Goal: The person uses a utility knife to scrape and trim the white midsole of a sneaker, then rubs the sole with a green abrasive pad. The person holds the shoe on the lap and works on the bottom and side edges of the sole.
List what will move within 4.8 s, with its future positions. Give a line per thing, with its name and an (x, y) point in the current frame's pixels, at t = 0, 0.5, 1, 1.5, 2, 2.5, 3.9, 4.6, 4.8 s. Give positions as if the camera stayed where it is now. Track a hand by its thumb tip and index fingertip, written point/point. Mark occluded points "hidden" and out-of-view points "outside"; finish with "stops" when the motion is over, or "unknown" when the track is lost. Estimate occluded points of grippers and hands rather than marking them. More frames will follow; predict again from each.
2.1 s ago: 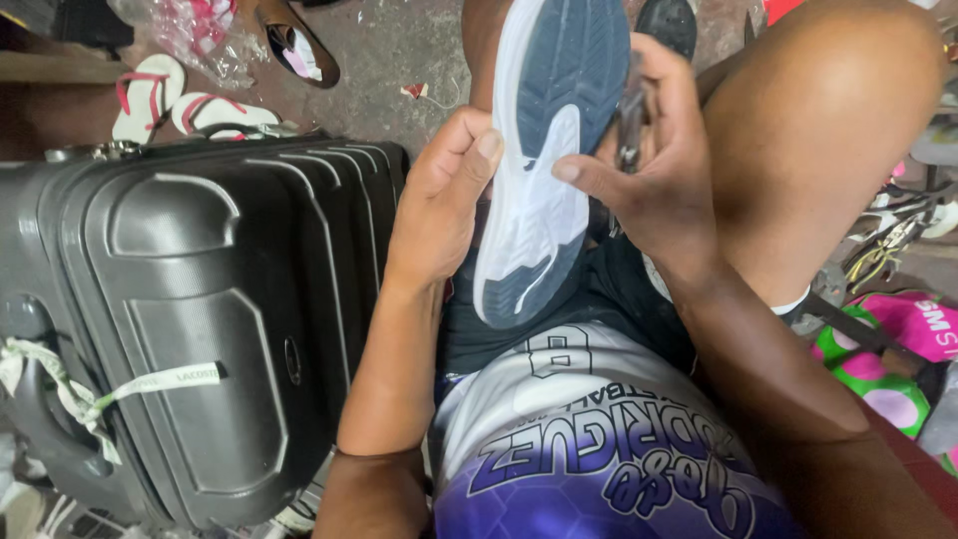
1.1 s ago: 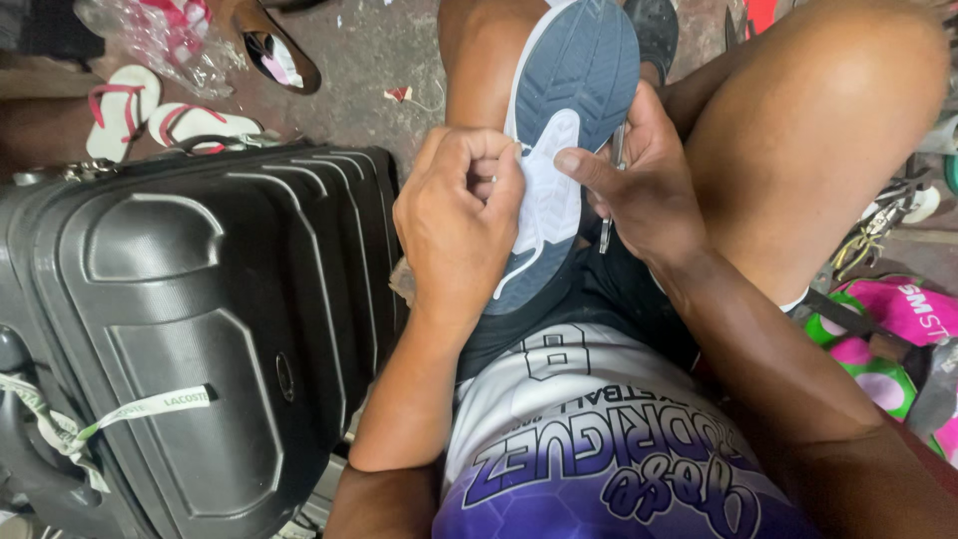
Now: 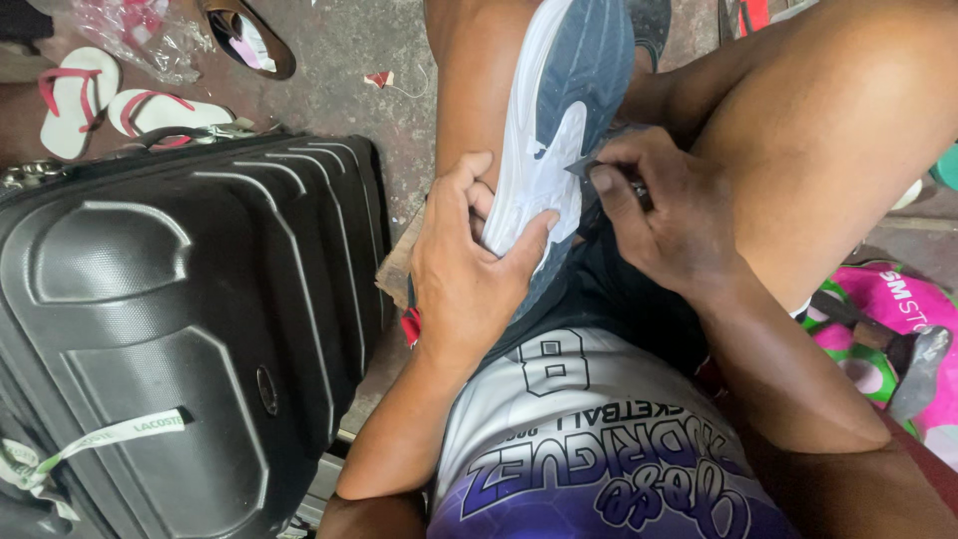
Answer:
white sneaker with blue-gray sole: (548, 157) (549, 154) (524, 153) (514, 153) (513, 151) (510, 155) stops
utility knife: (614, 177) (605, 192) (575, 184) (572, 176) (577, 172) (565, 173) (561, 170) (557, 178) (566, 167)
left hand: (552, 221)/(482, 151) (530, 263)/(496, 191) (519, 249)/(494, 199) (482, 199)/(490, 184) (487, 145)/(479, 179) (484, 141)/(478, 181) (475, 138)/(475, 173) (469, 140)/(474, 172) (470, 132)/(477, 170)
right hand: (595, 170)/(606, 159) (577, 187)/(598, 177) (548, 183)/(572, 167) (548, 176)/(566, 160) (549, 174)/(568, 161) (537, 173)/(549, 164) (530, 173)/(544, 164) (527, 177)/(539, 168) (543, 166)/(549, 164)

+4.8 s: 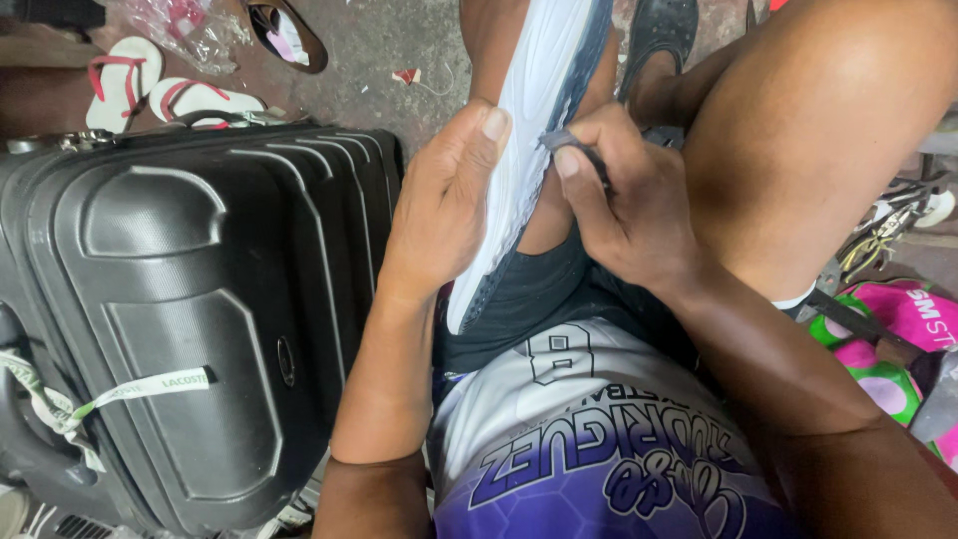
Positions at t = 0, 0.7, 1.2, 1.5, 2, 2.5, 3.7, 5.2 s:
white sneaker with blue-gray sole: (525, 138) (534, 140) (507, 195) (505, 242) (534, 186) (537, 173) (541, 166) (545, 167)
utility knife: (585, 154) (596, 141) (640, 138) (627, 160) (607, 197) (587, 179) (585, 189) (596, 193)
left hand: (494, 116)/(498, 156) (518, 131)/(518, 138) (455, 122)/(484, 134) (464, 147)/(494, 163) (488, 156)/(515, 158) (497, 149)/(520, 157) stops
right hand: (563, 152)/(569, 152) (551, 145)/(584, 143) (632, 153)/(628, 131) (603, 195)/(601, 173) (599, 207)/(610, 181) (569, 189)/(592, 162) (564, 194)/(583, 163) (573, 200)/(602, 167)

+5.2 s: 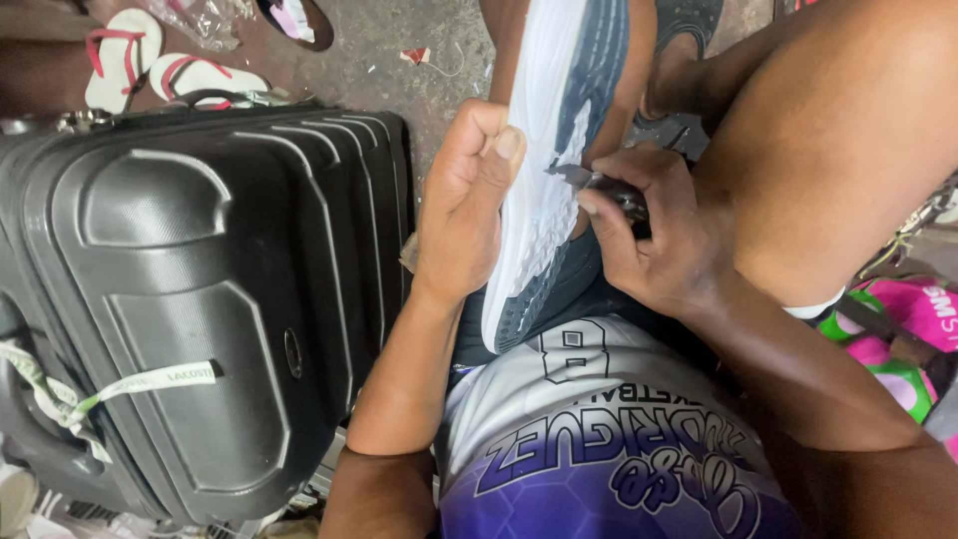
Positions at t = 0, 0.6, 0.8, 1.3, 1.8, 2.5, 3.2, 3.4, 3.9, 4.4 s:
utility knife: (605, 186) (594, 178) (591, 183) (593, 183) (589, 185) (591, 189) (592, 200) (597, 187) (596, 201) (592, 194)
right hand: (581, 193)/(611, 159) (572, 190)/(598, 158) (573, 195)/(599, 160) (572, 194)/(598, 160) (574, 196)/(596, 166) (572, 198)/(595, 166) (571, 212)/(589, 180) (575, 199)/(606, 166) (578, 215)/(599, 179) (573, 205)/(595, 171)

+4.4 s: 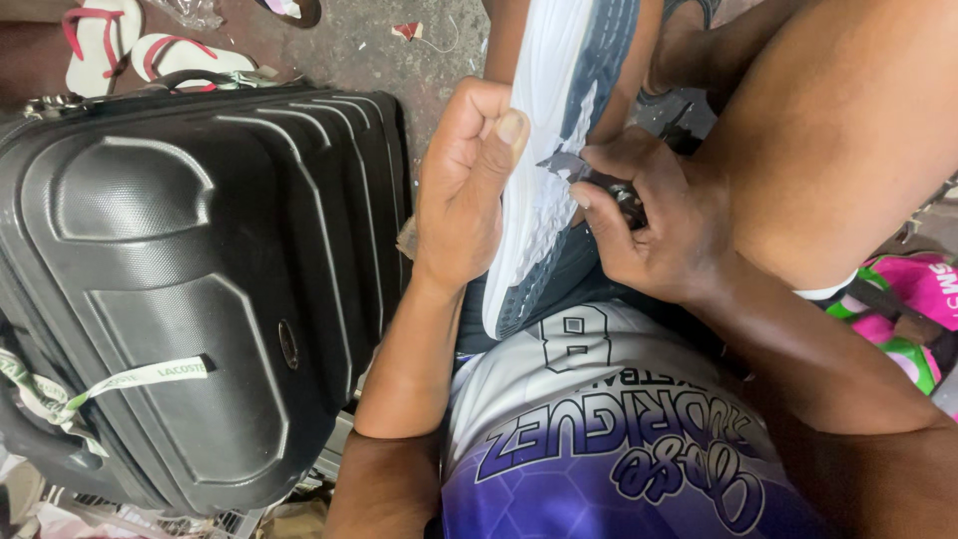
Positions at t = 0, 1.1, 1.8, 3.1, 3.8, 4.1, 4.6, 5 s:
right hand: (578, 190)/(601, 154) (573, 189)/(596, 153) (579, 191)/(600, 157) (574, 193)/(598, 158) (581, 198)/(600, 167) (574, 202)/(591, 166) (581, 194)/(599, 162) (571, 208)/(585, 172)

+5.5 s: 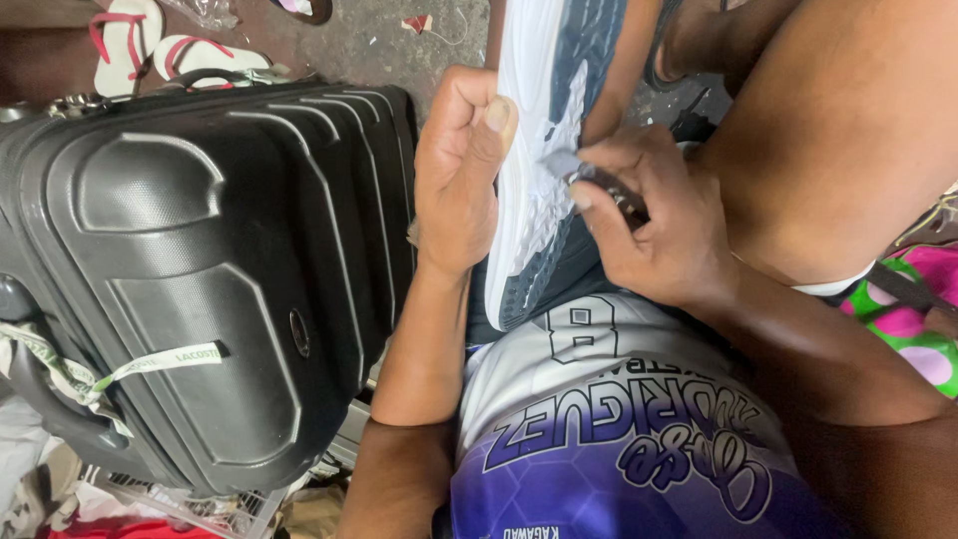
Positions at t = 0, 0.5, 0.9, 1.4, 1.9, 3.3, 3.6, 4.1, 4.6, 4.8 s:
utility knife: (596, 177) (587, 184) (594, 175) (583, 207) (585, 185) (577, 191) (567, 182) stops
left hand: (499, 112)/(521, 122) (505, 118)/(525, 128) (509, 116)/(527, 125) (502, 114)/(520, 124) (502, 115)/(520, 124) (491, 112)/(517, 125) (488, 104)/(516, 117) (491, 92)/(515, 113) (500, 92)/(522, 109) (506, 93)/(527, 109)
right hand: (576, 190)/(597, 152) (567, 198)/(575, 163) (575, 191)/(592, 160) (563, 218)/(574, 184) (566, 201)/(586, 162) (561, 209)/(571, 173) (559, 199)/(575, 165) stops

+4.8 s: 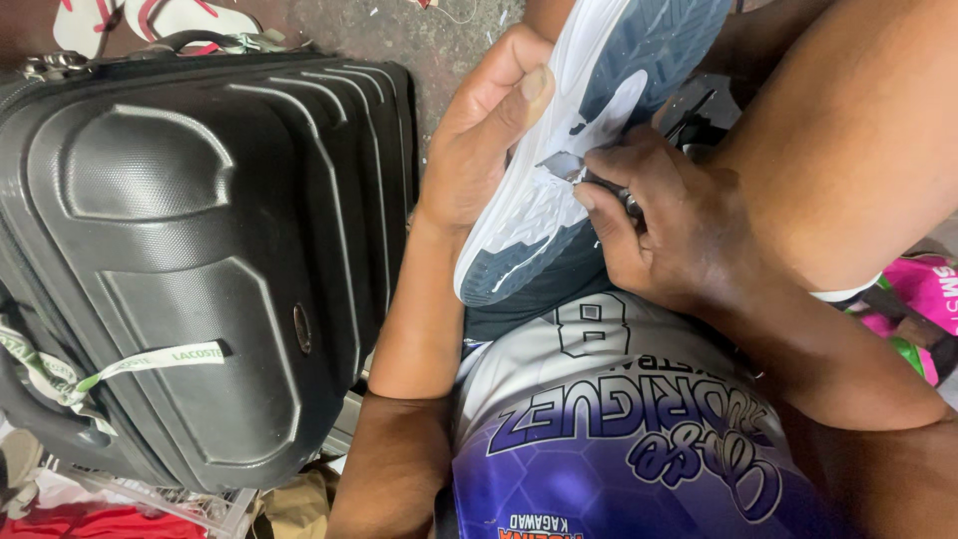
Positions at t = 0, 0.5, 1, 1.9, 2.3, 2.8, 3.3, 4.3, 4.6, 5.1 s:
white sneaker with blue-gray sole: (581, 127) (585, 125) (588, 126) (590, 126) (590, 131) (591, 126) (587, 131) (605, 137) (587, 108) (545, 87)
utility knife: (596, 178) (599, 171) (599, 170) (606, 167) (599, 179) (605, 169) (590, 182) (608, 191) (622, 187) (617, 190)
left hand: (540, 77)/(560, 97) (547, 76)/(567, 97) (549, 73)/(568, 102) (555, 76)/(570, 103) (558, 77)/(571, 108) (559, 75)/(569, 105) (551, 81)/(563, 106) (575, 101)/(584, 120) (551, 96)/(557, 108) (510, 99)/(514, 78)
right hand: (581, 193)/(602, 156) (585, 185)/(604, 148) (588, 182)/(606, 152) (593, 184)/(619, 148) (591, 199)/(614, 159) (587, 187)/(622, 149) (585, 196)/(603, 159) (592, 199)/(623, 164) (611, 205)/(639, 162) (599, 198)/(626, 160)

